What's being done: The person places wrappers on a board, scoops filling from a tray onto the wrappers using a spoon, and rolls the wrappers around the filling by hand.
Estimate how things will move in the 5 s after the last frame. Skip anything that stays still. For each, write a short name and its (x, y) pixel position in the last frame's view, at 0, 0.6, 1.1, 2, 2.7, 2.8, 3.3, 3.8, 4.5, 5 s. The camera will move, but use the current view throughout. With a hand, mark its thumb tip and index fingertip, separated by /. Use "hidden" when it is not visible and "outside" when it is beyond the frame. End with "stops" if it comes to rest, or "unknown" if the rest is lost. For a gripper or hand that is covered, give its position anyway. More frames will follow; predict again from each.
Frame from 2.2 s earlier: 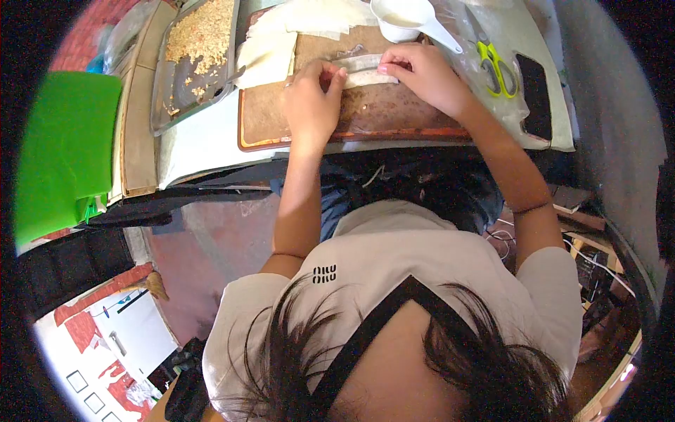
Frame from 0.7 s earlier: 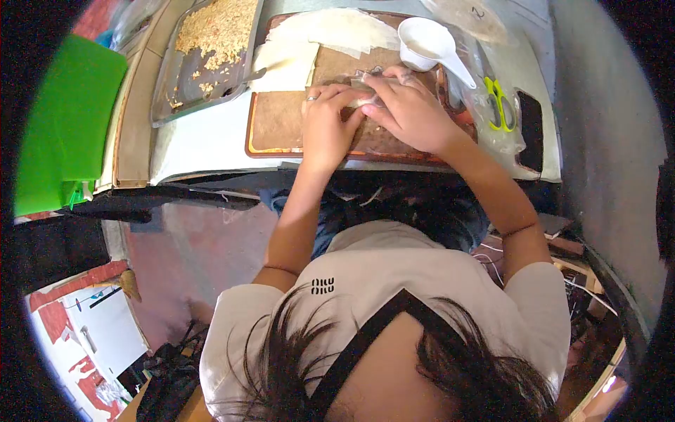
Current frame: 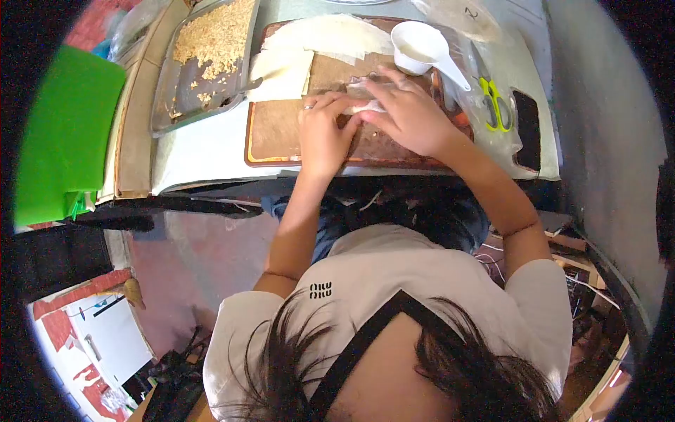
filled spring roll: (366, 107) (371, 105) (375, 104) (375, 93) (372, 89) (372, 88) (371, 88) (376, 86) (370, 79) (374, 84)
right hand: (366, 113)/(370, 82) (350, 116)/(350, 82) (396, 117)/(390, 93) (392, 92)/(388, 83) (392, 97)/(386, 85) (391, 95)/(386, 84) (390, 94)/(385, 83) (392, 92)/(389, 79) (390, 85)/(379, 67) (395, 97)/(383, 78)

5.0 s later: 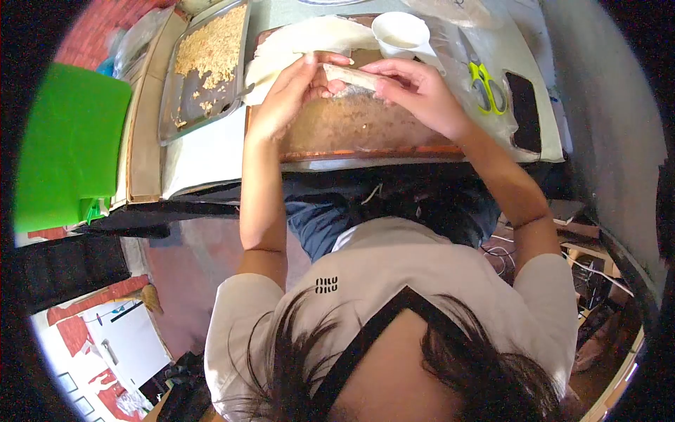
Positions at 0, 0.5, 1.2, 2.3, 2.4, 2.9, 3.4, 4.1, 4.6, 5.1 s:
filled spring roll: (353, 77) (372, 96) (384, 107) (376, 105) (371, 105) (373, 106) (381, 115) (333, 98) outside outside
left hand: (322, 58)/(344, 63) (355, 96)/(356, 75) (371, 116)/(360, 89) (363, 105)/(352, 85) (351, 104)/(342, 85) (353, 114)/(343, 92) (362, 130)/(342, 106) (312, 100)/(294, 81) (220, 140)/(208, 134) (222, 139)/(209, 135)
right hand: (376, 88)/(363, 71) (401, 90)/(373, 89) (407, 118)/(401, 97) (403, 123)/(384, 100) (414, 116)/(400, 93) (397, 124)/(391, 81) (407, 122)/(412, 98) (355, 103)/(340, 85) outside outside

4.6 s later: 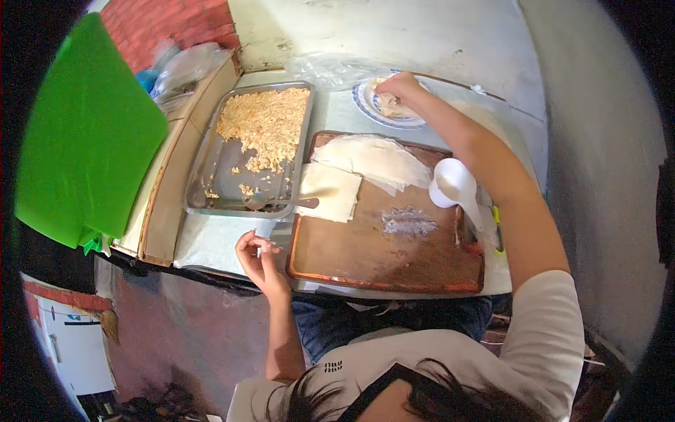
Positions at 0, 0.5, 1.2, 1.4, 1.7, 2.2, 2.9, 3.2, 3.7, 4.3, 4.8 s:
small square wrapper: hidden hidden hidden hidden (329, 191) (327, 190) (416, 236) (434, 257) (408, 238) (402, 233) (402, 233)
left hand: (268, 242)/(254, 230) (269, 242)/(254, 230) (269, 239)/(259, 229) (269, 237)/(261, 227) (269, 237)/(263, 228) (270, 238)/(265, 228) (391, 256)/(359, 214) (417, 259)/(401, 217) (403, 248)/(396, 231) (399, 251)/(390, 236) (384, 257)/(378, 244)
right hand: (374, 91)/(382, 91) (373, 92)/(382, 90) (372, 94)/(374, 91) (352, 140)/(353, 137) (355, 184)/(365, 180) (352, 183)/(359, 178) (431, 215)/(428, 215) (439, 236)/(430, 234) (425, 233)/(422, 207) (415, 203)/(407, 191) (399, 177)/(395, 174)

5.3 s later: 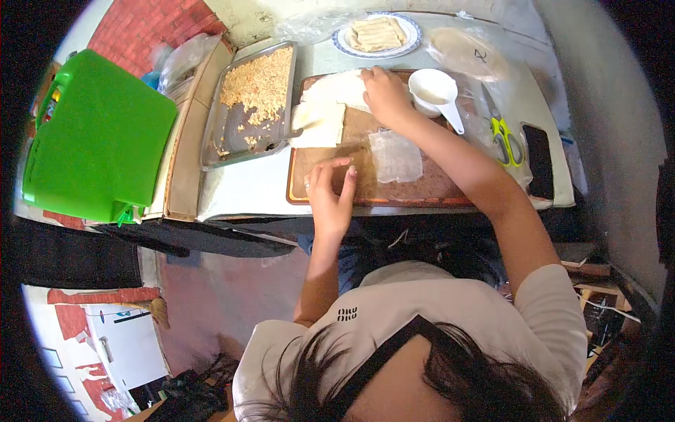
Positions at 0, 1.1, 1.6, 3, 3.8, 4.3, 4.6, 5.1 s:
half-round wrapper: (348, 87) (397, 163) (397, 165) (376, 170) stops
metal spoon: (280, 138) (280, 138) (280, 138) (263, 141) (266, 112) (232, 126) (268, 115) (271, 102)
left hand: (352, 170)/(347, 162) (367, 171)/(358, 175) (368, 175)/(360, 164) (225, 162)/(217, 156) (235, 156)/(196, 170) (237, 157)/(199, 164) (237, 157)/(203, 164) (237, 158)/(205, 160)
right hand: (367, 89)/(366, 78) (421, 161)/(417, 147) (423, 167)/(421, 159) (275, 135)/(277, 128) (276, 98)/(266, 110) (248, 118)/(234, 125) (270, 101)/(260, 118) (289, 95)/(275, 102)

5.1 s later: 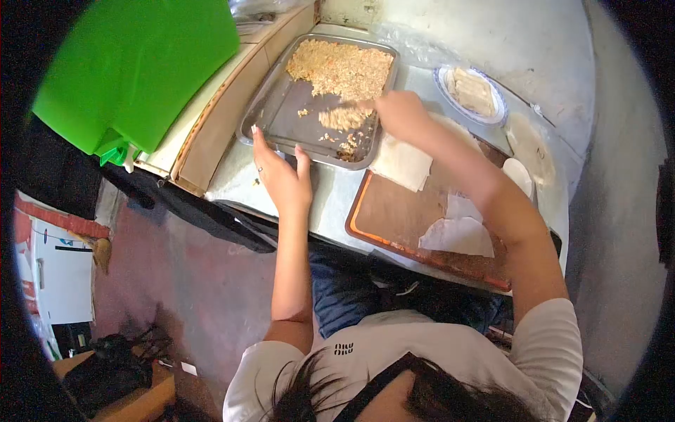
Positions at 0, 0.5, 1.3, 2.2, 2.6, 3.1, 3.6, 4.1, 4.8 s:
metal spoon: (361, 104) (345, 47) (330, 49) (322, 57) (298, 109) (334, 44) (357, 45) (363, 89) (355, 54)
left hand: (299, 148)/(256, 130) (298, 151)/(277, 123) (298, 152)/(284, 127) (299, 152)/(281, 127) (299, 151)/(273, 125) (300, 150)/(286, 128) stops
right hand: (386, 110)/(364, 106) (355, 53)/(344, 37) (348, 60)/(341, 58) (341, 67)/(322, 60) (328, 97)/(298, 107) (364, 45)/(336, 48) (369, 53)/(366, 54) (385, 100)/(367, 88) (367, 60)/(360, 56)

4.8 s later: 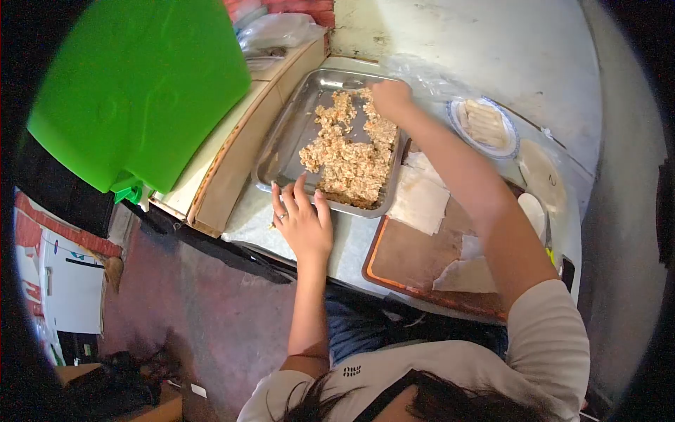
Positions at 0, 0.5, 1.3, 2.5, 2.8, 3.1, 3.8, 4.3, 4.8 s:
metal spoon: (367, 91) (385, 137) (356, 142) (364, 202) (359, 193) (371, 190) (507, 261) (508, 277) (514, 284)
spoonful of filling: hidden hidden hidden hidden (344, 194) (347, 192) (486, 251) (491, 278) (494, 279)
left hand: (319, 194)/(303, 177) (316, 194)/(302, 177) (318, 193)/(303, 176) (328, 192)/(310, 176) (342, 198)/(335, 186) (355, 202)/(336, 170) (403, 225)/(399, 202) (492, 286)/(494, 273) (485, 282)/(491, 271)
right hand: (379, 97)/(372, 92) (406, 147)/(389, 138) (379, 150)/(357, 146) (384, 218)/(381, 213) (375, 196)/(369, 194) (385, 194)/(368, 189) (522, 270)/(505, 260) (519, 284)/(507, 274) (529, 291)/(519, 283)

